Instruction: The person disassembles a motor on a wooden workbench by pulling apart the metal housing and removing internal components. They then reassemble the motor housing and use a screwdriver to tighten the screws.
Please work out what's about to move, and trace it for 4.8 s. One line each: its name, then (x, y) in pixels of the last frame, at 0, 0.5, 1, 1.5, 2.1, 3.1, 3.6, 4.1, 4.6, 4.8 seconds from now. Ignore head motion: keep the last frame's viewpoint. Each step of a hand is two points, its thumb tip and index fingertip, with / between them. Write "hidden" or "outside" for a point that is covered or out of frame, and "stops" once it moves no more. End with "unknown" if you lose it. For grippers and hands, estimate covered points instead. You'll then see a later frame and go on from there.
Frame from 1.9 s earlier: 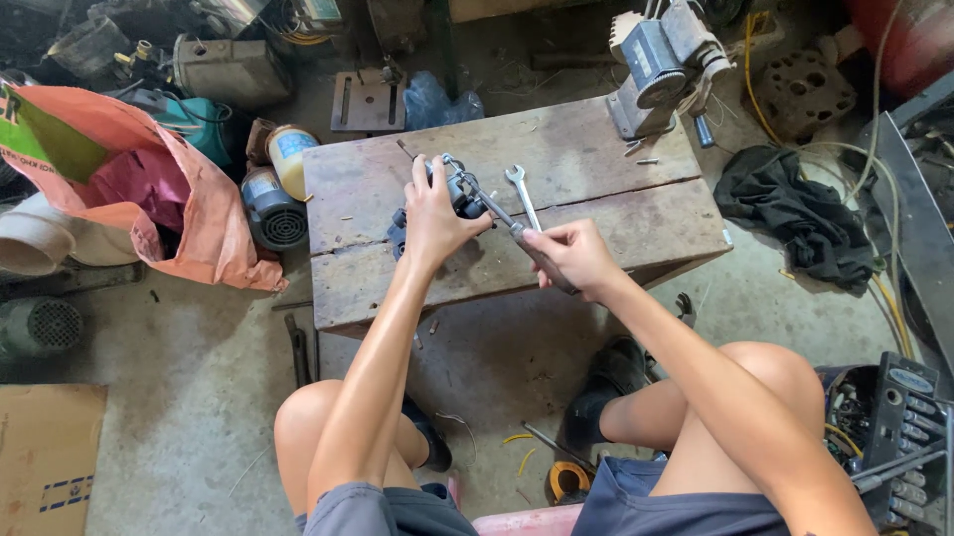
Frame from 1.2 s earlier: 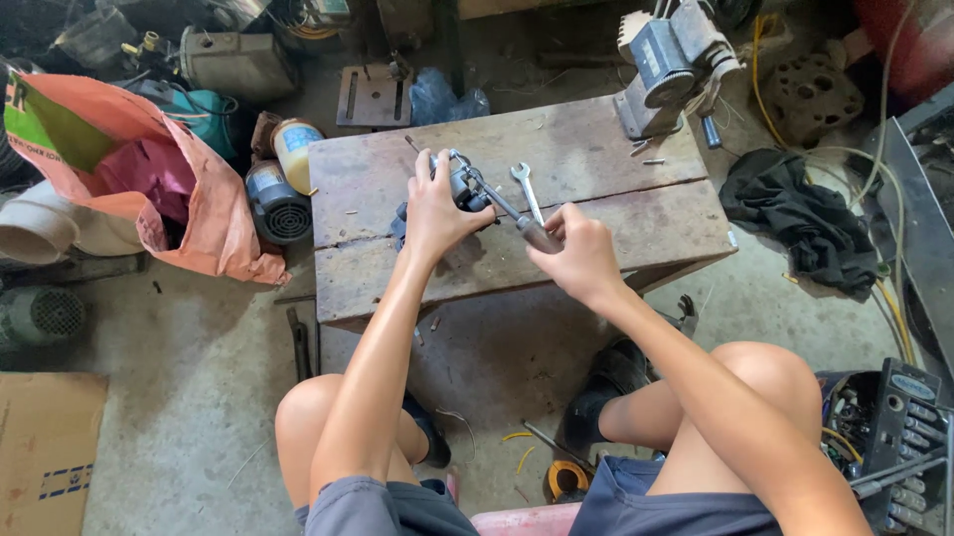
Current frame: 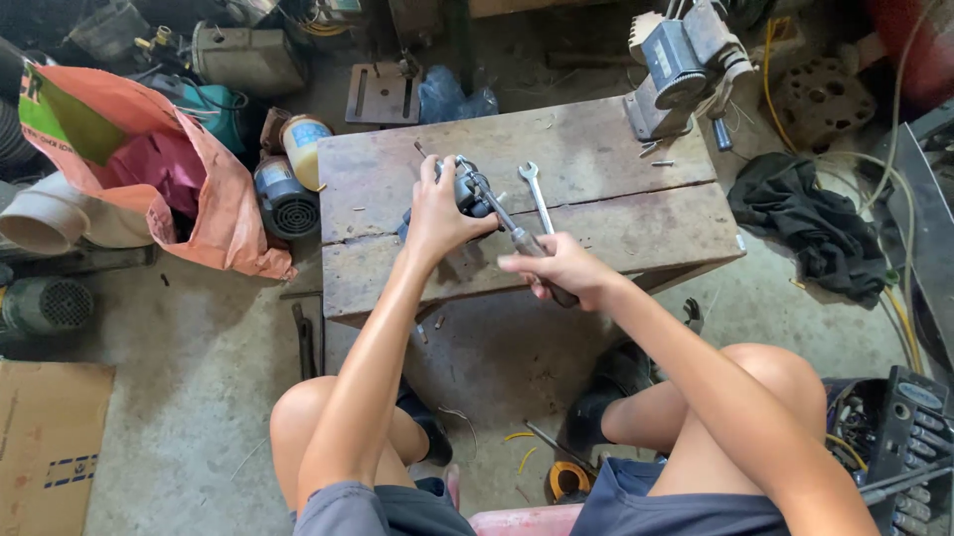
screwdriver with brown wooden handle: (522, 240) (536, 218) (529, 236) (534, 236) (532, 235) (537, 229) (529, 234) (536, 230) (537, 229) (531, 235)
right hand: (510, 258)/(521, 265) (538, 239)/(557, 234) (534, 225)/(535, 261) (539, 262)/(559, 239) (529, 249)/(550, 255) (537, 249)/(555, 243) (538, 222)/(533, 258) (545, 248)/(562, 237) (534, 243)/(556, 247) (533, 237)/(540, 267)

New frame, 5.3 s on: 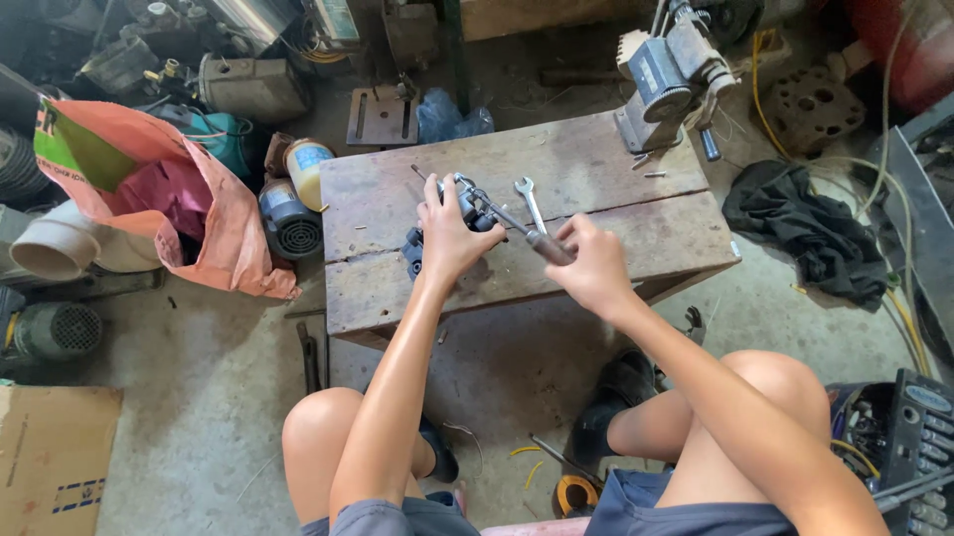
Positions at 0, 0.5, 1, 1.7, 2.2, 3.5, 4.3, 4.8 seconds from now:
screwdriver with brown wooden handle: (535, 240) (546, 219) (539, 228) (539, 239) (534, 231) (544, 224) (524, 246) (540, 235)
right hand: (547, 266)/(556, 245) (574, 240)/(571, 206) (545, 250)/(574, 249) (551, 262)/(567, 246) (545, 259)/(556, 230) (559, 244)/(570, 226) (533, 233)/(528, 275) (553, 256)/(567, 225)

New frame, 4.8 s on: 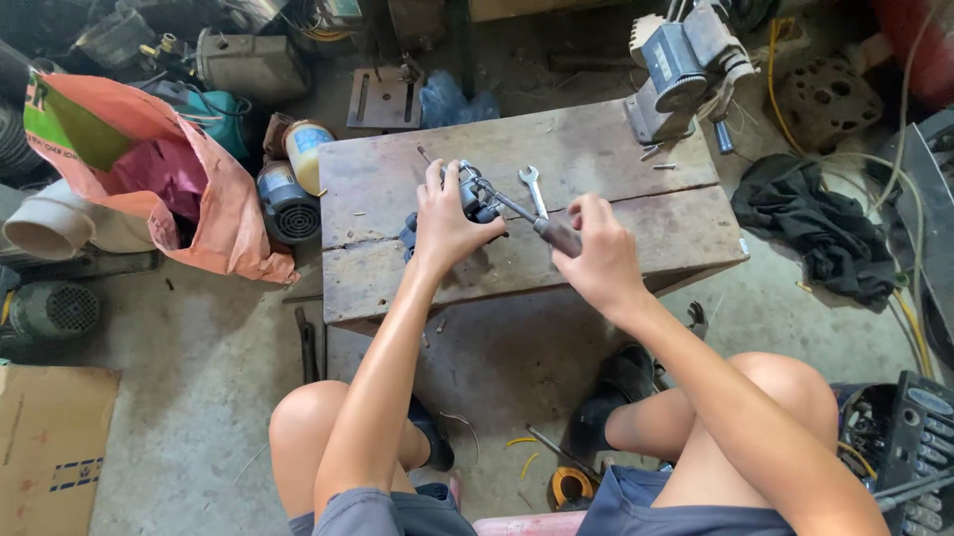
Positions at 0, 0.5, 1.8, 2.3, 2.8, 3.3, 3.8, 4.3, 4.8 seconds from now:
right hand: (555, 248)/(571, 216) (539, 255)/(557, 249) (544, 254)/(557, 244) (536, 234)/(534, 263) (564, 231)/(573, 221) (565, 236)/(577, 215) (547, 243)/(552, 240) (556, 256)/(575, 234) (543, 256)/(553, 240)

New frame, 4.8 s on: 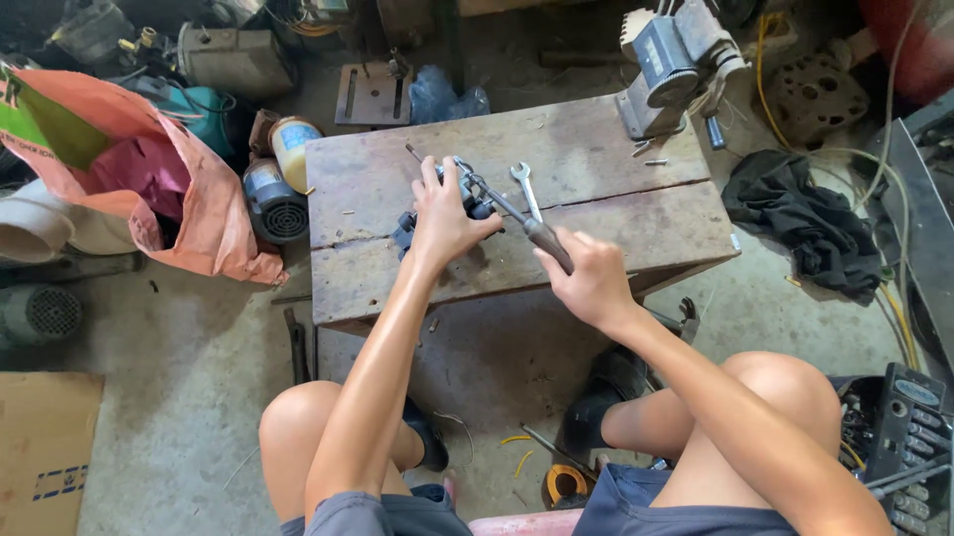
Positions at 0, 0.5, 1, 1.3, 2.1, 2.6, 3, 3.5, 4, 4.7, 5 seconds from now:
small metal fan motor with dark bracket: (458, 197) (459, 195) (458, 193) (456, 194) (456, 188) (467, 193) (482, 186) (504, 178) (504, 168) (522, 177) (505, 174)
screwdriver with brown wooden handle: (534, 229) (534, 233) (536, 224) (529, 227) (540, 214) (545, 221) (551, 227) (559, 238) stops
left hand: (496, 221)/(448, 160) (498, 223)/(453, 159) (495, 217)/(452, 157) (496, 215)/(449, 156) (461, 189)/(437, 149) (406, 163)/(435, 176) (417, 157)/(477, 140) (448, 149)/(469, 154) (516, 185)/(480, 154) (541, 227)/(553, 217) (521, 219)/(531, 201)
right hand: (540, 253)/(551, 237) (549, 230)/(544, 265) (544, 252)/(559, 237) (530, 243)/(543, 264) (541, 240)/(561, 231) (520, 198)/(517, 171) (528, 191)/(526, 166) (549, 166)/(554, 142) (555, 167)/(562, 119) (568, 163)/(546, 163) (552, 169)/(530, 170)

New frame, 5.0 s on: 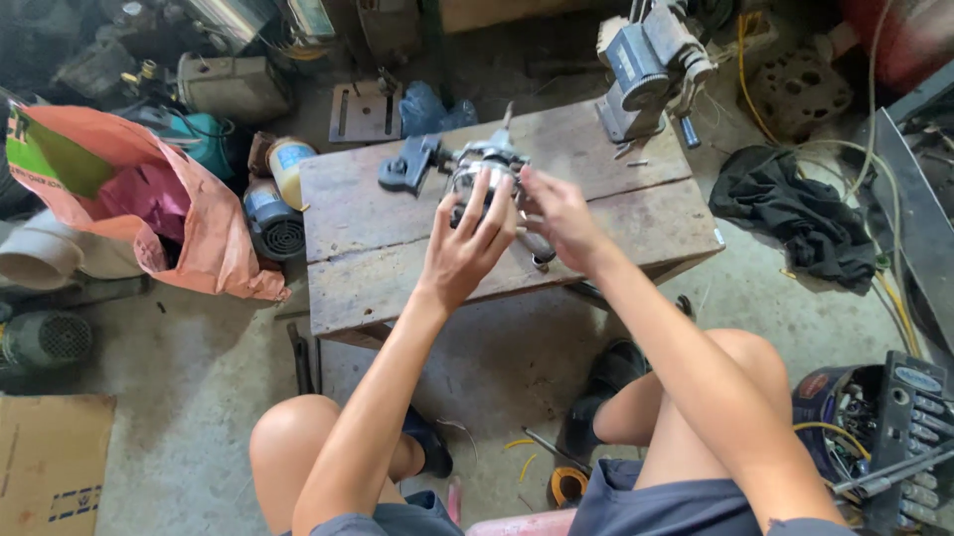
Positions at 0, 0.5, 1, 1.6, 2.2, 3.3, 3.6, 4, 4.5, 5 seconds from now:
small metal fan motor with dark bracket: (483, 182) (438, 188) (435, 206) (438, 210) (419, 212) stops
screwdriver with brown wooden handle: (535, 238) (507, 215) (504, 223) (511, 219) (511, 217) (496, 225) stops
left hand: (501, 224)/(509, 206) (454, 216)/(463, 188) (467, 246)/(464, 209) (474, 249)/(429, 171) (455, 245)/(408, 180) (458, 246)/(405, 176) stops
right hand: (529, 174)/(509, 176) (515, 243)/(529, 225) (510, 257)/(526, 245) (516, 242)/(536, 238) (526, 236)/(543, 229) (514, 238)/(532, 233) (514, 238)/(531, 233) (513, 244)/(538, 221) (515, 236)/(517, 260) (518, 248)/(530, 227)

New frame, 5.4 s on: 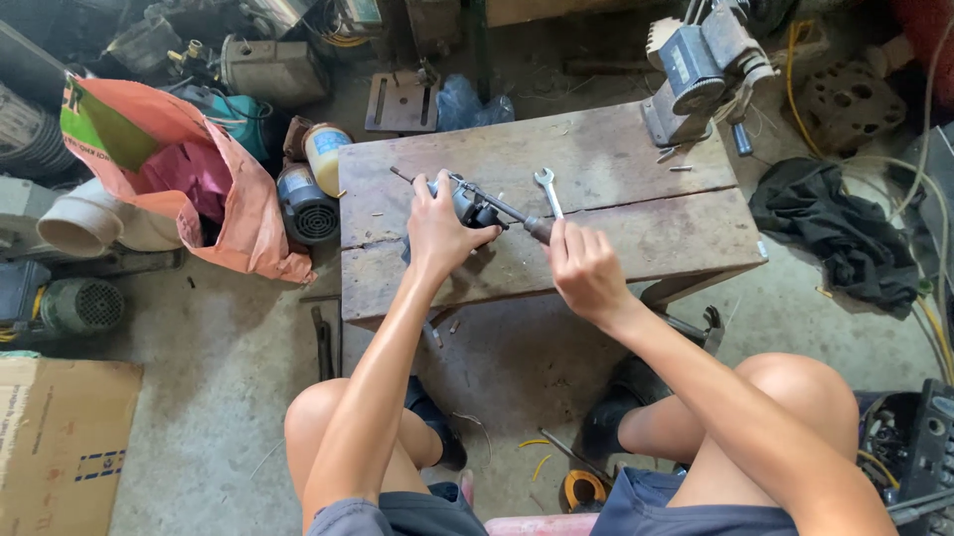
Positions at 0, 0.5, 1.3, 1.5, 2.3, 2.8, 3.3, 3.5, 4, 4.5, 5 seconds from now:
screwdriver with brown wooden handle: (534, 225) (527, 240) (527, 232) (527, 236) (547, 224) (538, 228) (532, 241) (534, 242) (546, 220) (530, 247) (532, 235)
right hand: (548, 250)/(560, 223) (548, 235)/(544, 271) (533, 253)/(554, 246) (533, 238)/(551, 263) (569, 239)/(573, 231) (540, 245)/(565, 240) (524, 259)/(542, 264) (543, 276)/(546, 229) (553, 235)/(573, 230) (532, 241)/(542, 268) (540, 257)/(559, 233)

